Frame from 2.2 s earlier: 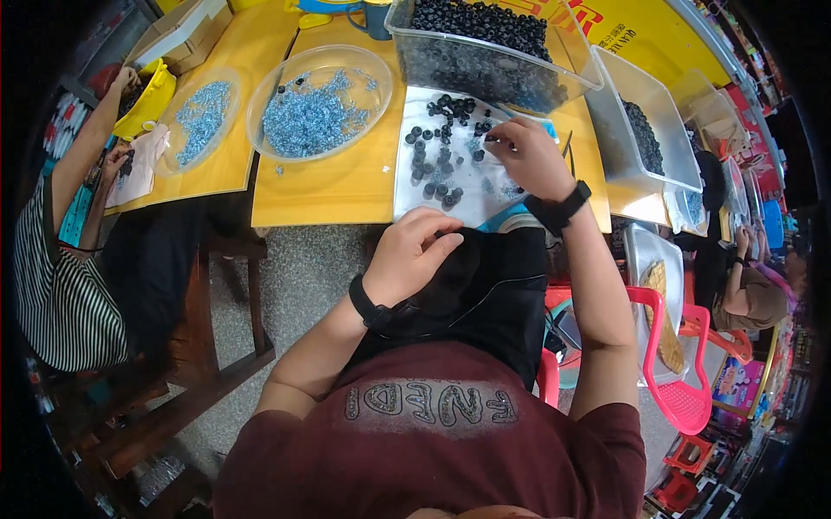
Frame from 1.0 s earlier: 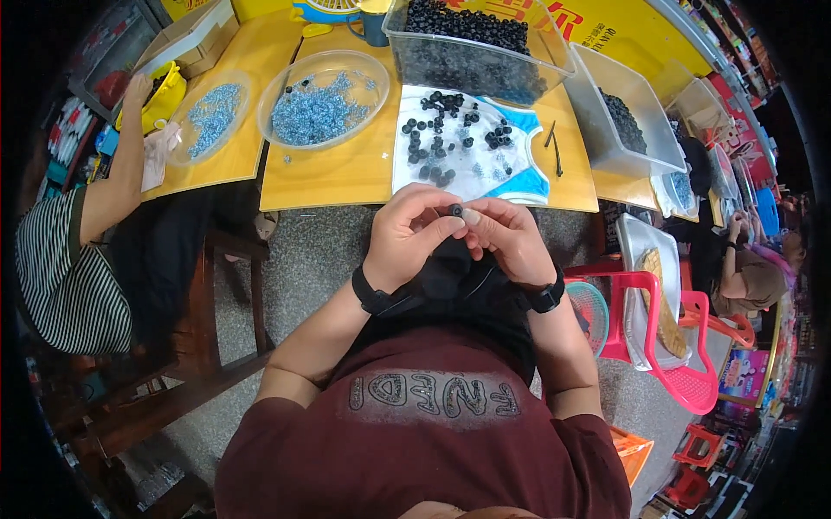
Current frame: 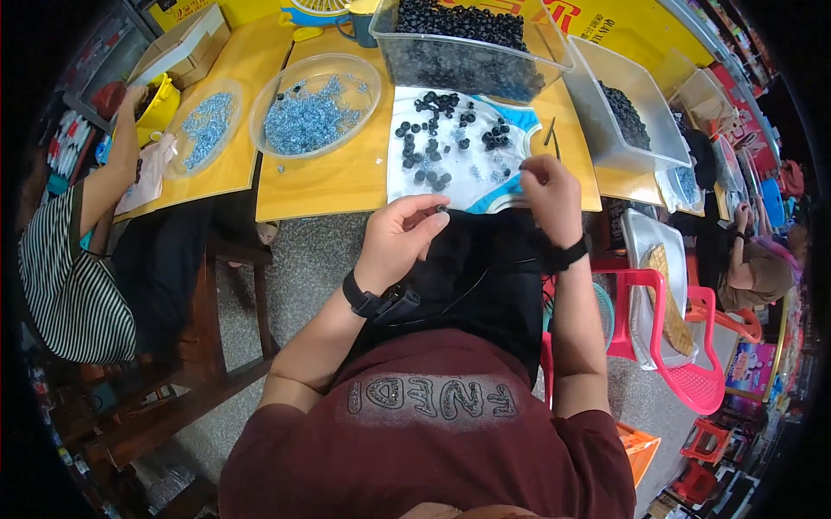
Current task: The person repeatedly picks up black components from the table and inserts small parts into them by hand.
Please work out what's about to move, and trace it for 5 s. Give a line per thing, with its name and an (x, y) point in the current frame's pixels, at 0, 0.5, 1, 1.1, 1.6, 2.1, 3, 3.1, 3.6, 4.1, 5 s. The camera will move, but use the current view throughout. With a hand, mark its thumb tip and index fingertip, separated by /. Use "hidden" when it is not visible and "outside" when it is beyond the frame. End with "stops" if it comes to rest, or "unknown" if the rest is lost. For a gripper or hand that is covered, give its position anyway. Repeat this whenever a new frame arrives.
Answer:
black plastic ring component: (440, 208) (443, 206) (451, 209) (456, 208) (466, 247) (452, 222) (453, 223) (453, 222) (449, 218) (456, 222) (454, 215)
left hand: (442, 220)/(447, 208) (430, 198)/(450, 212) (436, 202)/(449, 214) (440, 207)/(453, 204) (461, 255)/(476, 234) (455, 235)/(456, 217) (456, 235)/(455, 217) (456, 235)/(455, 217) (453, 231)/(452, 213) (456, 233)/(459, 217) (453, 226)/(454, 210)
right hand: (524, 175)/(523, 167) (459, 222)/(449, 198) (456, 223)/(454, 204) (458, 222)/(456, 205) (473, 247)/(458, 241) (504, 174)/(501, 171) (500, 172)/(501, 166) (495, 170)/(499, 166) (466, 219)/(455, 207) stops

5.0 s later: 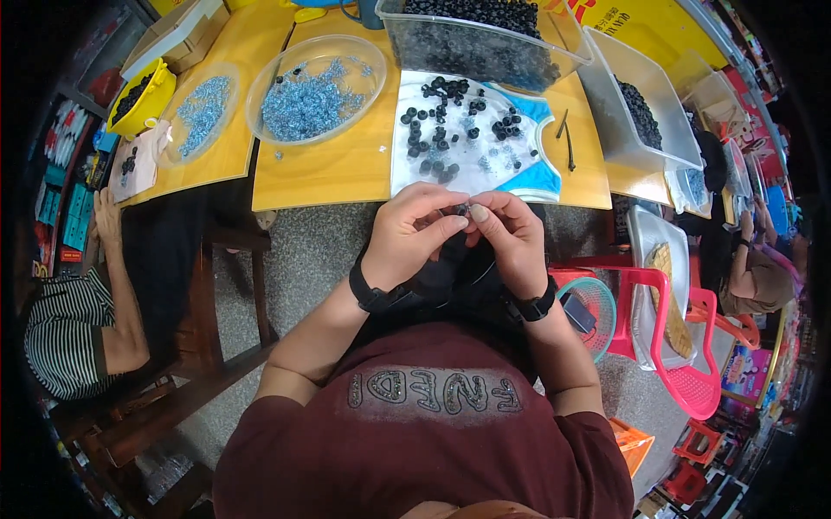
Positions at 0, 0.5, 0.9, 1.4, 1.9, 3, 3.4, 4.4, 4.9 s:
black plastic ring component: (462, 209) (459, 210) (459, 217) (460, 224) (463, 217) (464, 222) (466, 225) (469, 231) hidden
small black cap: (534, 153) (534, 153) (534, 153) (534, 153) (534, 153) (469, 219) (470, 224) hidden hidden
left hand: (461, 221)/(463, 203) (460, 223)/(454, 202) (460, 227)/(459, 206) (461, 229)/(469, 211) (461, 230)/(466, 212) (460, 233)/(463, 210) (461, 234)/(466, 213) (468, 240)/(472, 221) (466, 228)/(470, 206)
right hand: (476, 212)/(469, 202) (472, 219)/(469, 210) (466, 225)/(470, 217) (471, 222)/(461, 221) (543, 160)/(544, 156) (476, 225)/(473, 213) (476, 229)/(476, 218) (479, 223)/(470, 237) (651, 120)/(648, 121)

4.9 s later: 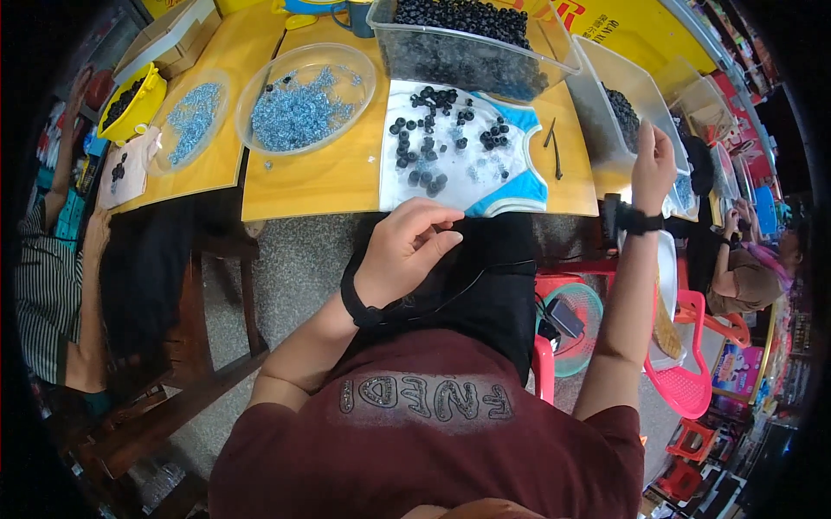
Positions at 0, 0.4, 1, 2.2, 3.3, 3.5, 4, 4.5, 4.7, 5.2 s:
black plastic ring component: hidden hidden hidden (505, 136) (461, 243) (459, 245) (453, 232) stops
left hand: (454, 238)/(458, 216) (450, 232)/(452, 213) (449, 230)/(451, 214) (444, 231)/(446, 217) (457, 253)/(466, 231) (457, 255)/(462, 233) (458, 249)/(455, 225) (455, 243)/(449, 220) stops
right hand: (639, 127)/(636, 129) (625, 126)/(633, 120) (511, 126)/(501, 115) (504, 144)/(506, 135) (467, 235)/(461, 248) (465, 235)/(462, 250) (502, 176)/(502, 170) (473, 216)/(474, 210) (463, 229)/(463, 224) (457, 236)/(461, 228)

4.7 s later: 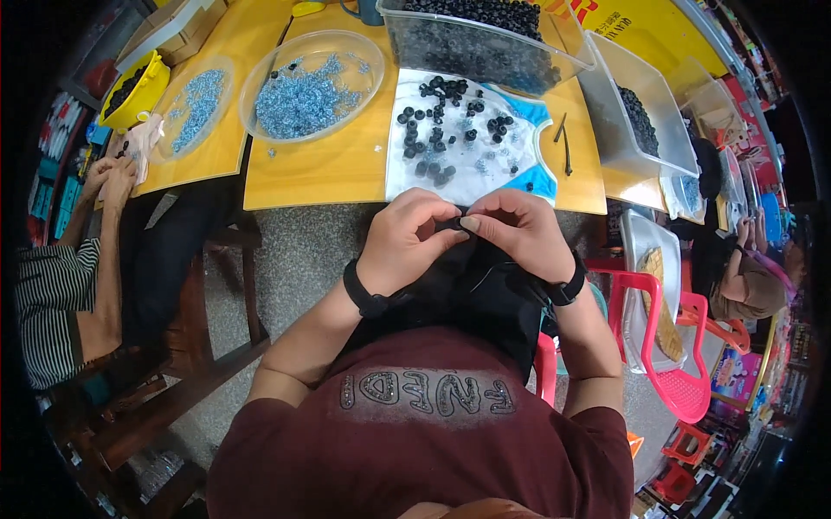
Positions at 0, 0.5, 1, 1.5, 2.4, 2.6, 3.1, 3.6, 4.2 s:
black plastic ring component: (457, 223) (456, 224) (464, 242) (465, 234) (461, 229) (466, 234) (469, 248) hidden hidden
small black cap: (530, 186) (530, 186) (530, 186) (528, 186) (467, 228) (471, 235) hidden hidden hidden
left hand: (459, 236)/(453, 214) (456, 236)/(456, 216) (466, 250)/(470, 228) (463, 247)/(468, 224) (459, 239)/(465, 215) (462, 243)/(469, 223) (471, 257)/(475, 237) (470, 244)/(475, 230) (463, 233)/(463, 224)
right hand: (471, 223)/(471, 218) (464, 229)/(468, 222) (475, 233)/(466, 240) (534, 187)/(532, 179) (475, 233)/(472, 227) (481, 233)/(468, 225) (480, 238)/(468, 243) (642, 125)/(646, 123) (513, 121)/(507, 117)

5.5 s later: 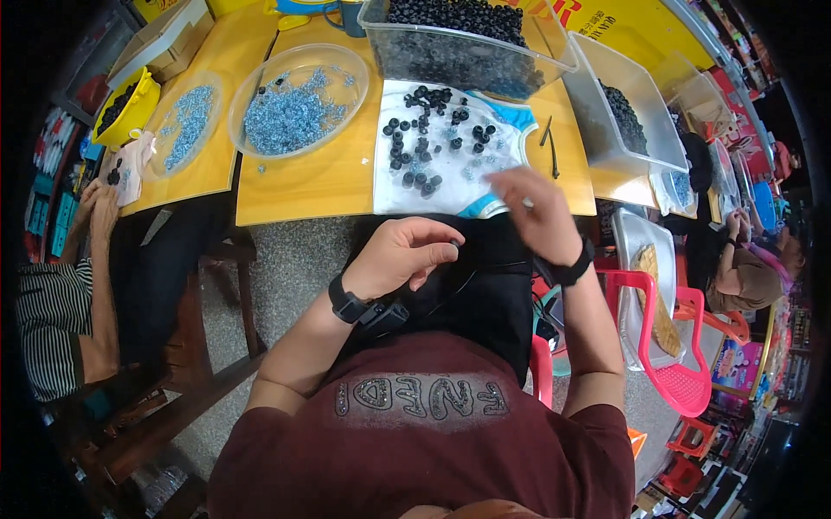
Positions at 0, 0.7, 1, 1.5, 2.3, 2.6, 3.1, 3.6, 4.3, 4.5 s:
black plastic ring component: (456, 243) (453, 238) (451, 240) (451, 238) (450, 224) (447, 227) (447, 226) (446, 245) (455, 247) (458, 248)
small translucent blue insert: hidden hidden hidden hidden (496, 177) (475, 225) (467, 232) (448, 244) hidden hidden
left hand: (454, 253)/(460, 245) (454, 249)/(457, 236) (454, 249)/(457, 237) (452, 250)/(457, 236) (447, 238)/(454, 225) (438, 229)/(451, 226) (434, 226)/(451, 226) (440, 247)/(451, 240) (443, 242)/(455, 242) (445, 242)/(461, 239)
right hand: (505, 195)/(489, 180) (521, 166)/(516, 154) (522, 160)/(521, 145) (530, 147)/(526, 134) (503, 176)/(502, 168) (479, 227)/(477, 213) (471, 237)/(473, 221) (462, 260)/(454, 243) (462, 253)/(456, 232) (462, 255)/(456, 235)

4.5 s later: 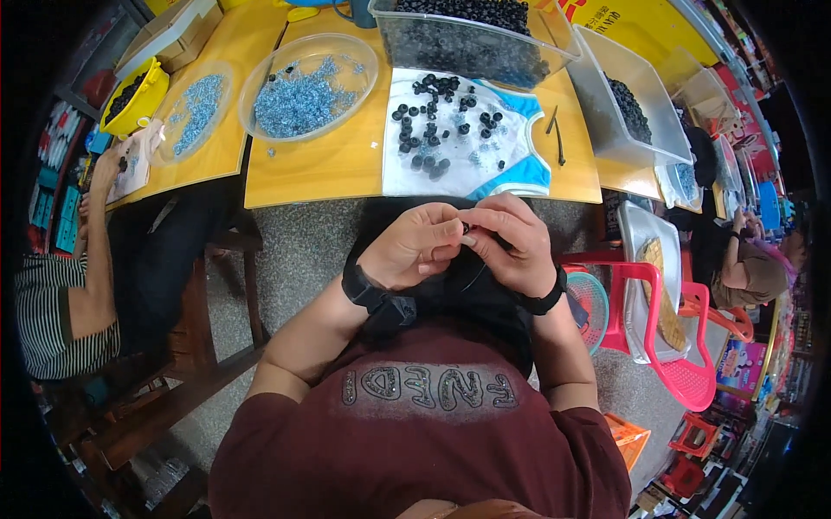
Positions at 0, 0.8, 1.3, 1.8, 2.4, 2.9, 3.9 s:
black plastic ring component: (465, 228) (471, 221) (465, 216) (458, 207) (463, 217) (468, 224) (466, 226)
left hand: (452, 222)/(468, 221) (463, 219)/(472, 219) (462, 223)/(471, 218) (457, 217)/(463, 205) (460, 228)/(462, 205) (459, 233)/(467, 210) (460, 238)/(467, 216)
right hand: (469, 236)/(464, 215) (475, 230)/(467, 207) (521, 165)/(518, 157) (506, 168)/(505, 160) (477, 223)/(475, 209) (480, 220)/(469, 220) (479, 223)/(474, 220)

